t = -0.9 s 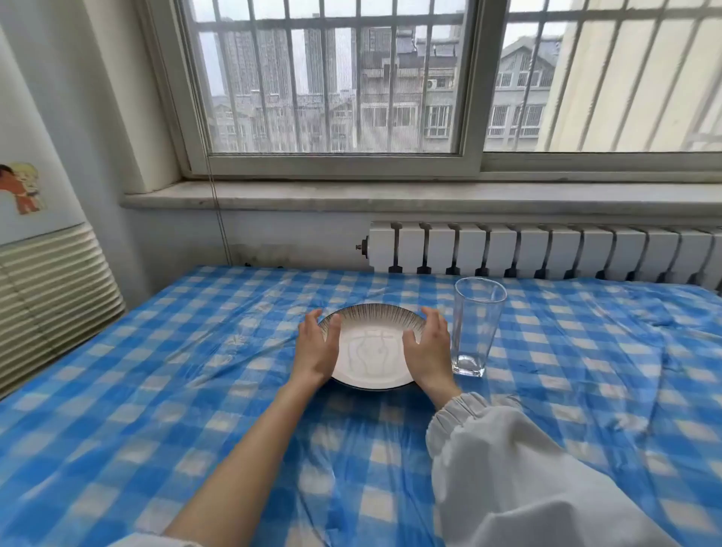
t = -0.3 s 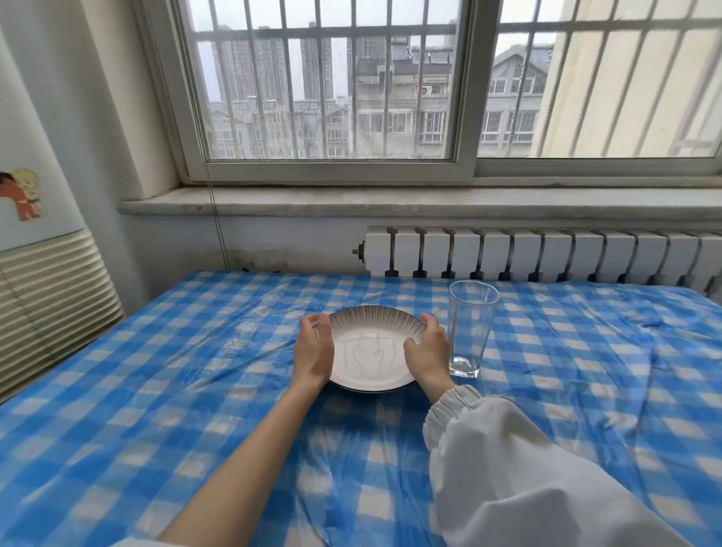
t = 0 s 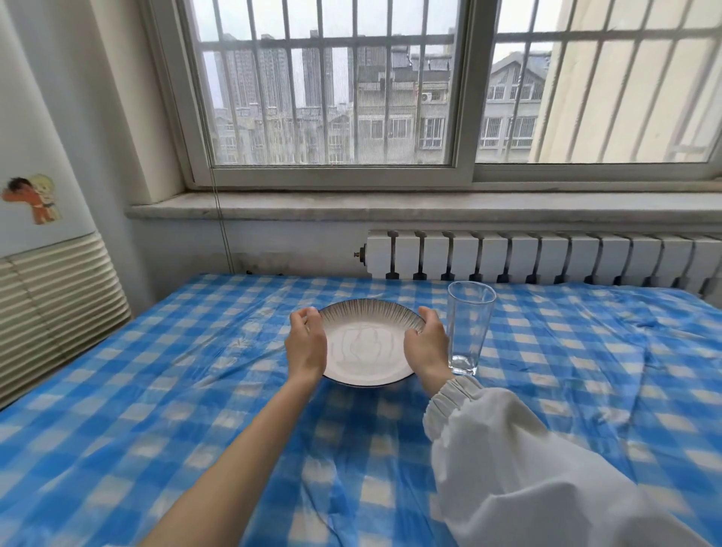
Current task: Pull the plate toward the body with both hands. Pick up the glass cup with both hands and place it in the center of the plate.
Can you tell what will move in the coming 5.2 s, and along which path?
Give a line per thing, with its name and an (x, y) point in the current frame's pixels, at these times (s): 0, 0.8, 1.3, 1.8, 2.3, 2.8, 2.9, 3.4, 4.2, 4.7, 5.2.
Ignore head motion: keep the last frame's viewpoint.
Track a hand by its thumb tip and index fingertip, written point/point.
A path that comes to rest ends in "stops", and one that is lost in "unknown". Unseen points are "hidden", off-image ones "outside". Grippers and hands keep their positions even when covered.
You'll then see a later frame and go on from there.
white plate with dark striped rim: (365, 342) (404, 406) (416, 418) stops
clear drinking glass: (467, 328) (467, 328) (467, 328) (467, 328) (467, 327) (467, 306) (462, 299) (433, 337) (422, 369) (423, 374) (423, 376)
left hand: (311, 306)/(311, 308) (340, 353)/(342, 349) (354, 362)/(351, 355) (380, 323)/(373, 320) (472, 316)/(443, 292) (469, 294)/(450, 276) (466, 286)/(446, 267) (439, 323)/(427, 298) (429, 356)/(414, 327) (426, 358)/(413, 329) (429, 369)/(412, 333)
right hand: (411, 330)/(418, 305) (449, 391)/(451, 360) (463, 407)/(463, 370) (473, 358)/(486, 329) (465, 362)/(471, 329) (459, 339)/(464, 313) (453, 333)/(459, 307) (424, 378)/(426, 344) (416, 409)/(417, 373) (414, 412)/(417, 376) (416, 417)/(418, 378)

